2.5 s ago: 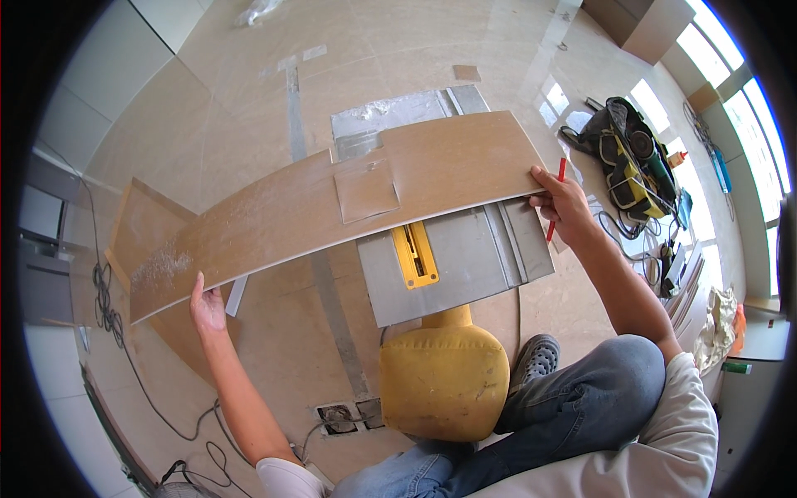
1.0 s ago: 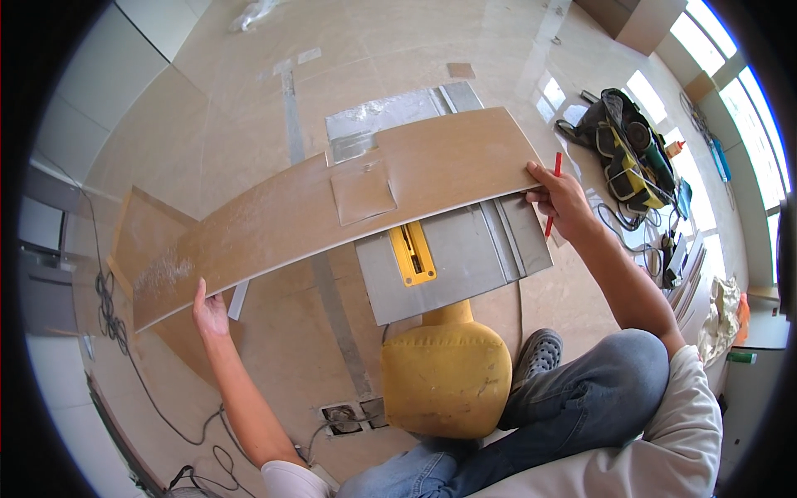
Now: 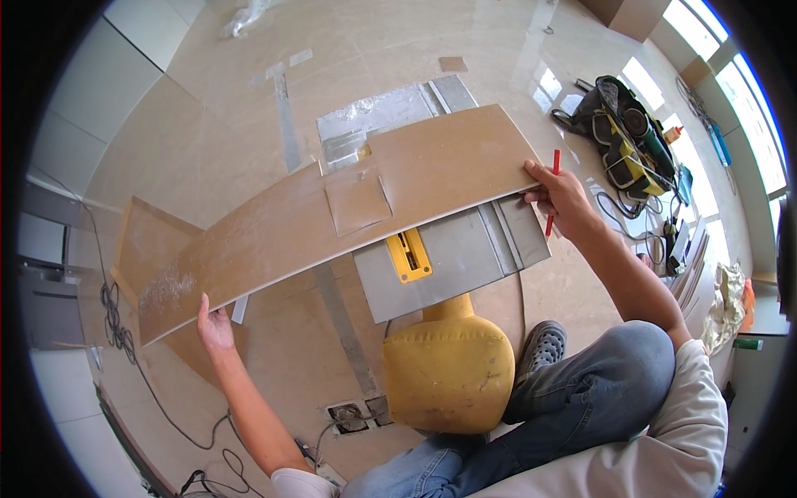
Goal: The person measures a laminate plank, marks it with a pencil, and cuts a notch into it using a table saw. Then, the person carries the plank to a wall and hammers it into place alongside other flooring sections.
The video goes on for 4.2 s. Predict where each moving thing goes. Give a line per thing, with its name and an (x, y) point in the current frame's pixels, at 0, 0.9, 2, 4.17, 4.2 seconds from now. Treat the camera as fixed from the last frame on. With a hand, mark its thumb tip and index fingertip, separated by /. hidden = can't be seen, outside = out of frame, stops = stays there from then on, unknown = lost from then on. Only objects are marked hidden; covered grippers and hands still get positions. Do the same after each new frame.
brown laminate plank with square cutout: (351, 204) (352, 213) (264, 100) hidden hidden
red pencil: (553, 193) (556, 197) (517, 46) hidden hidden
left hand: (202, 296)/(204, 284) (204, 302)/(205, 290) (160, 345)/(162, 329) unknown
right hand: (531, 163)/(527, 179) (535, 166)/(528, 183) (527, 25)/(495, 21) unknown

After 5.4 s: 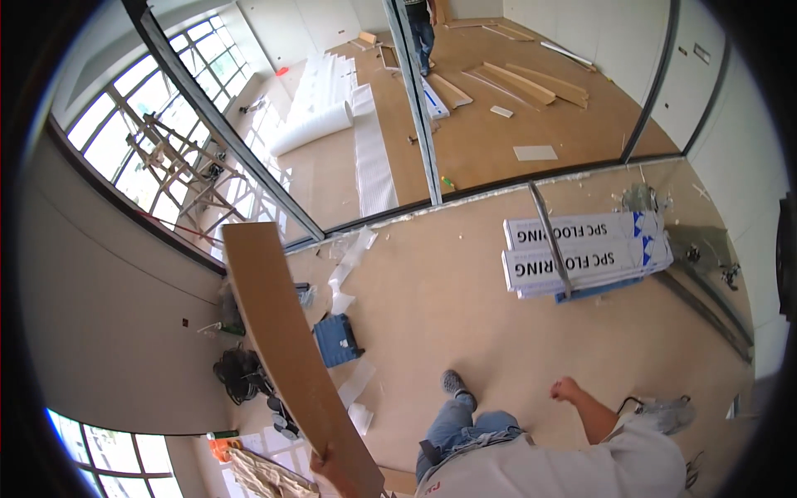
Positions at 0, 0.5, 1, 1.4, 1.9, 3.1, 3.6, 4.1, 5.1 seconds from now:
brown laminate plank with square cutout: (293, 367) (334, 234) (312, 179) (301, 123) (314, 96) (335, 58) (338, 55) (339, 53) (345, 48)
red pencil: hidden hidden (406, 165) (397, 143) hidden hidden hidden (383, 37) (358, 28)
left hand: (323, 447)/(326, 444) (337, 281)/(335, 280) (318, 217)/(315, 217) (300, 147)/(299, 146) (304, 105)/(303, 106) (325, 58)/(325, 62) (329, 55)/(330, 58) (331, 52)/(332, 57) (340, 48)/(345, 49)
right hand: (549, 392)/(550, 393) (532, 312)/(534, 315) (400, 165)/(404, 171) (393, 143)/(395, 148) (411, 116)/(413, 120) (393, 66)/(393, 69) (383, 27)/(385, 30) (382, 38)/(382, 38) (356, 29)/(358, 29)

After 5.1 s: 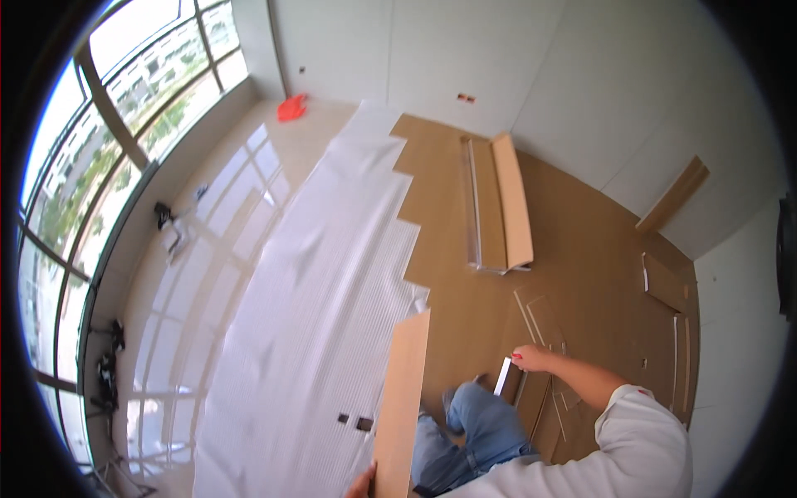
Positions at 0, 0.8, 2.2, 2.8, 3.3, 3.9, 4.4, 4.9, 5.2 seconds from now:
brown laminate plank with square cutout: (398, 417) (373, 360) (382, 351) (387, 349) (390, 349) (390, 349) (394, 349) (396, 349) (390, 367)
red pencil: (516, 356) (440, 318) (496, 387) (485, 379) (479, 338) (467, 329) (457, 321) (444, 315) (430, 323)
claw hammer: hidden hidden (483, 384) (479, 378) (474, 340) (466, 333) stops
small white foam scrap: (420, 303) (420, 303) (420, 303) (420, 303) (420, 303) (420, 303) (443, 315) (457, 299) (457, 299)
left hand: (372, 457)/(384, 468) (348, 378)/(344, 393) (361, 363)/(360, 375) (365, 362)/(363, 375) (369, 361)/(366, 374) (370, 360)/(366, 374) (372, 360)/(368, 374) (374, 359)/(368, 369) (379, 357)/(374, 370)
right hand: (510, 353)/(515, 359) (433, 323)/(434, 321) (482, 392)/(491, 391) (483, 385)/(487, 384) (478, 345)/(481, 341) (446, 339)/(444, 335) (451, 319)/(449, 318) (435, 315)/(431, 308) (428, 321)/(419, 316)

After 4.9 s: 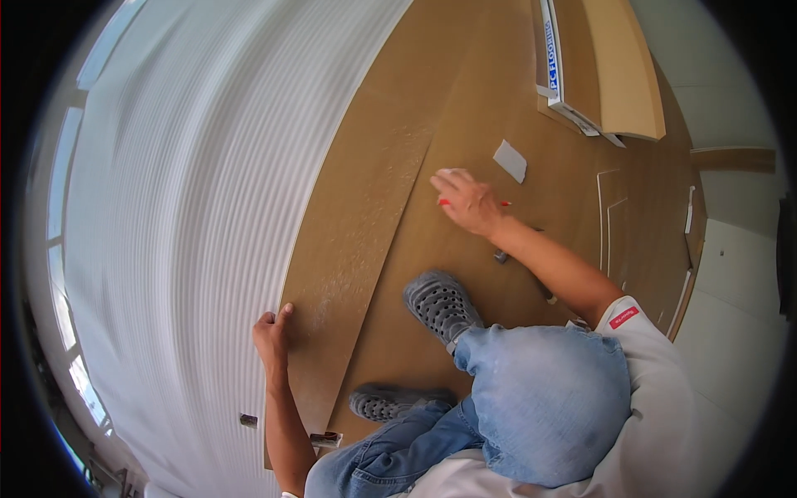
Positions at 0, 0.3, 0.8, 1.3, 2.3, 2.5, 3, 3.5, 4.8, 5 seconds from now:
brown laminate plank with square cutout: (339, 274) (340, 309) (335, 308) (329, 305) (343, 272) (338, 271) (339, 273) (338, 269) (343, 280) (339, 291)
red pencil: (471, 203) (428, 218) (436, 196) (433, 205) (527, 221) (539, 248) (493, 227) (533, 240) (320, 71) (317, 81)
claw hammer: (516, 259) (516, 259) (516, 259) (516, 259) (516, 259) (516, 259) (516, 259) (519, 242) (305, 76) (303, 96)
left hand: (287, 305)/(275, 333) (296, 298)/(291, 324) (313, 286)/(298, 288) (301, 294)/(292, 290) (305, 336)/(282, 322) (302, 333)/(283, 323) (303, 334)/(282, 324) (303, 336)/(283, 324) stops
right hand: (445, 197)/(437, 178) (424, 209)/(401, 195) (434, 187)/(407, 176) (428, 198)/(400, 188) (514, 224)/(522, 217) (524, 252)/(538, 245) (478, 230)/(490, 228) (520, 252)/(533, 243) (314, 74)/(315, 68) (313, 76)/(314, 73)

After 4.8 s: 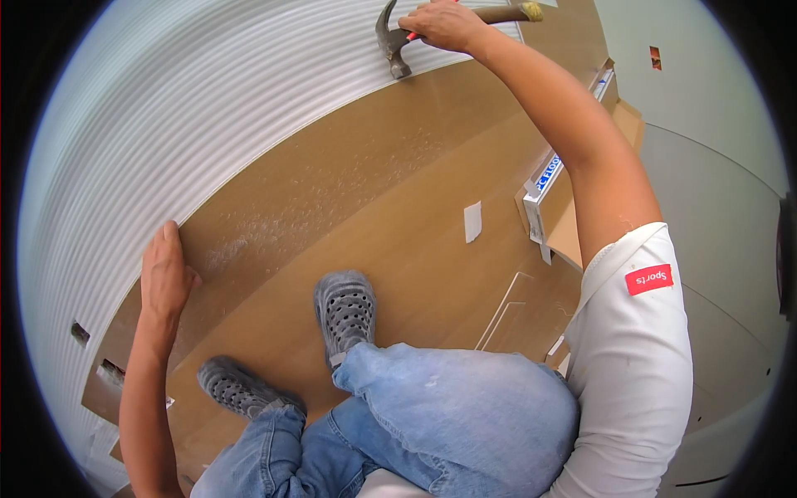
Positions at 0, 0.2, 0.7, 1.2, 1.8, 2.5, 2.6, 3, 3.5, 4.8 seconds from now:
brown laminate plank with square cutout: (249, 227) (238, 235) (212, 242) (212, 242) (197, 238) (199, 242) (200, 245) (198, 241) (189, 250) (192, 241)
claw hammer: (430, 25) (416, 37) (416, 219) (415, 231) (352, 323) hidden hidden hidden hidden hidden
left hand: (179, 267)/(174, 241) (183, 268)/(171, 238) (136, 220)/(144, 226) (111, 404)/(104, 399) (108, 386)/(85, 375) (113, 349)/(87, 359) stops
right hand: (411, 29)/(417, 26) (413, 30)/(415, 29) (412, 222)/(419, 213) (419, 232)/(436, 223) (189, 207)/(181, 189) (150, 288)/(131, 275) (147, 290)/(130, 276) (150, 292)/(130, 276) (138, 323)/(119, 331) (121, 333)/(110, 340)

